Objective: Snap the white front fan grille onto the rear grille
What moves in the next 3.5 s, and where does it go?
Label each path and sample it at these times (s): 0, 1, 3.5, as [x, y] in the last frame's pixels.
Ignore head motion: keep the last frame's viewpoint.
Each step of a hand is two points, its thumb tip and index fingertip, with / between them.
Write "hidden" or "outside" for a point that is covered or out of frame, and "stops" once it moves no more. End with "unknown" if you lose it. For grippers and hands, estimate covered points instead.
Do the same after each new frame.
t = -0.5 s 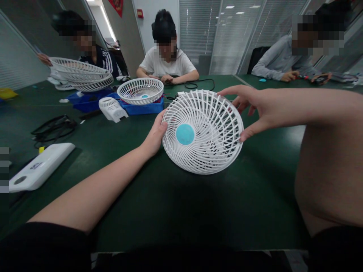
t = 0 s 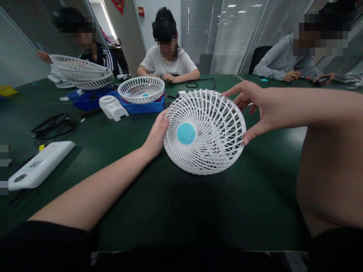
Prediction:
left hand: [167, 118]/[176, 109] [175, 126]/[172, 104] [175, 130]/[171, 105]
right hand: [240, 142]/[223, 98] [242, 140]/[220, 93] [201, 122]/[203, 89]

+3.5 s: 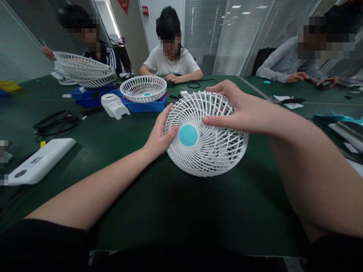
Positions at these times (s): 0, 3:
white front fan grille with blue center cap: [200, 134] [257, 126]
white rear fan grille: [206, 136] [342, 108]
left hand: [176, 130]/[173, 105] [150, 115]/[156, 115]
right hand: [203, 123]/[206, 90] [244, 119]/[247, 123]

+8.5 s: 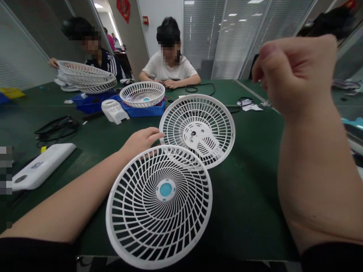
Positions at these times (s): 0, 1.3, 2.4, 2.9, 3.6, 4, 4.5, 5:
white front fan grille with blue center cap: [163, 198] [189, 194] [191, 133] stops
left hand: [159, 146]/[163, 135] [167, 167]/[178, 150] [164, 153]/[149, 112] [165, 158]/[159, 117] stops

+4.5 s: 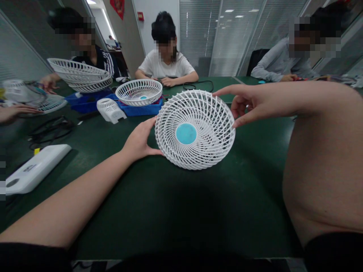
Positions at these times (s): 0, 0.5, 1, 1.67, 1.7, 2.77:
right hand: [229, 126]/[214, 94] [231, 128]/[216, 97] [230, 129]/[217, 99] [230, 128]/[217, 100] [230, 128]/[218, 100] [240, 109]/[228, 94]

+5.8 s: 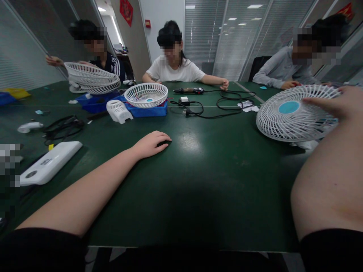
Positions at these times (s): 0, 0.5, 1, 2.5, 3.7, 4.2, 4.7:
white front fan grille with blue center cap: [295, 112] [298, 107] [254, 121] [179, 186] [195, 204] [194, 165] [194, 129]
white rear fan grille: [301, 119] [305, 113] [305, 115] [305, 115] [197, 129] [192, 119] [196, 133]
left hand: [168, 145]/[172, 142] [164, 133]/[166, 133] [152, 125]/[153, 123] [168, 147]/[175, 138] [177, 155]/[189, 156] unknown
right hand: [299, 98]/[340, 91] [304, 86]/[318, 88] [234, 126]/[233, 119] unknown

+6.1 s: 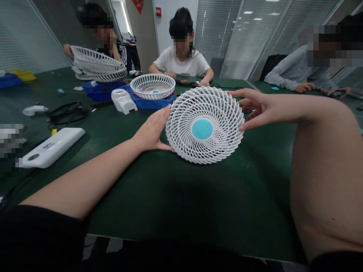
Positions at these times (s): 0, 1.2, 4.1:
white front fan grille with blue center cap: [204, 127] [204, 126] [314, 112]
white rear fan grille: [205, 129] [205, 129] [322, 120]
left hand: [173, 153]/[171, 108] [173, 153]/[171, 109] [173, 134]/[174, 127]
right hand: [239, 128]/[223, 96] [221, 109]/[224, 94] [343, 94]/outside

